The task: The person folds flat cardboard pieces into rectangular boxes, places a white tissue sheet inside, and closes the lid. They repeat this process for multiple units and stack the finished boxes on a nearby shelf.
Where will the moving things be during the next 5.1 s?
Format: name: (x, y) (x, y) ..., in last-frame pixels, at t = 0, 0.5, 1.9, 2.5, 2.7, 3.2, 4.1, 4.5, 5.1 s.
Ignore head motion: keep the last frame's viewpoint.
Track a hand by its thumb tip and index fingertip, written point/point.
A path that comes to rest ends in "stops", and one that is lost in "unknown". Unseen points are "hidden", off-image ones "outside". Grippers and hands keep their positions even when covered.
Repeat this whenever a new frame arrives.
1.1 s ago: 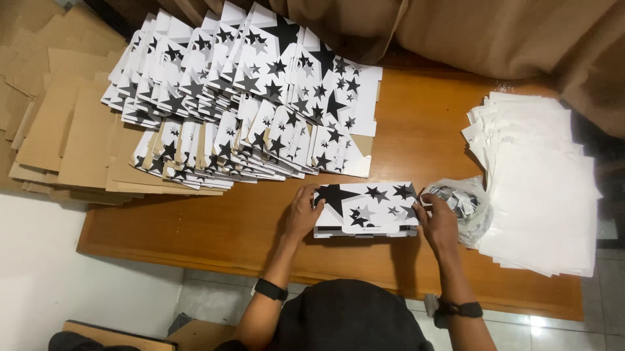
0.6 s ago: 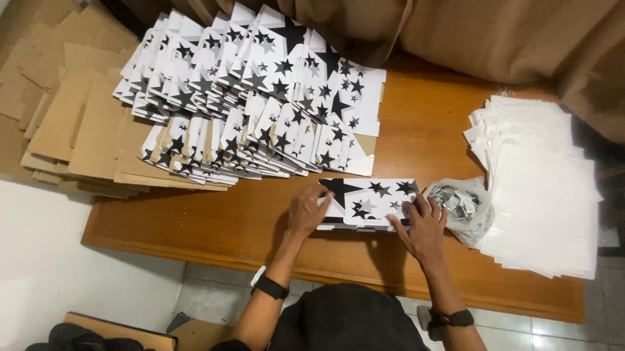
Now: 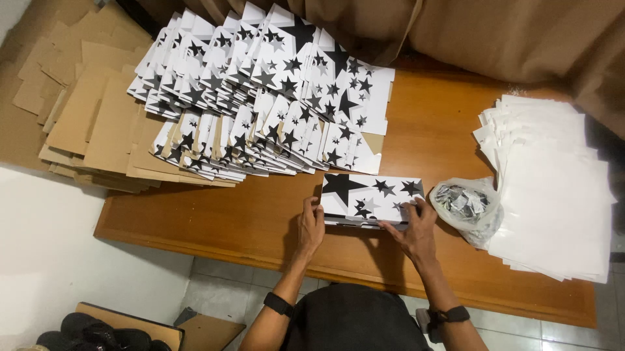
left hand: (320, 205)/(316, 198) (330, 203)/(318, 195) (351, 217)/(359, 213) (354, 216)/(359, 211) (354, 216)/(361, 211) (348, 216)/(359, 213) (360, 221)/(361, 217) (364, 222)/(362, 212) (404, 229)/(393, 222)
right hand: (381, 225)/(403, 206) (413, 201)/(425, 191) (382, 221)/(393, 210) (381, 222)/(388, 213) (377, 228)/(379, 212) (378, 228)/(375, 214) (378, 221)/(376, 213) (402, 207)/(403, 197) (408, 196)/(411, 181)

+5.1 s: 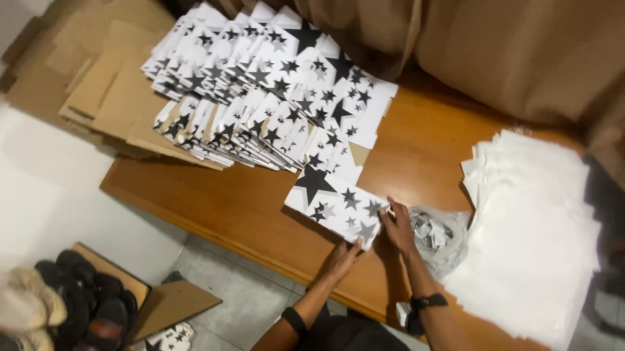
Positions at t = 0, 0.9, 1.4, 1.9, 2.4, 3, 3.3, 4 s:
white shoebox with black stars: (337, 207) (196, 301) outside hidden hidden hidden hidden hidden
left hand: (366, 243)/(362, 235) outside outside unknown
right hand: (383, 213)/(391, 198) (269, 316)/(255, 295) outside outside unknown

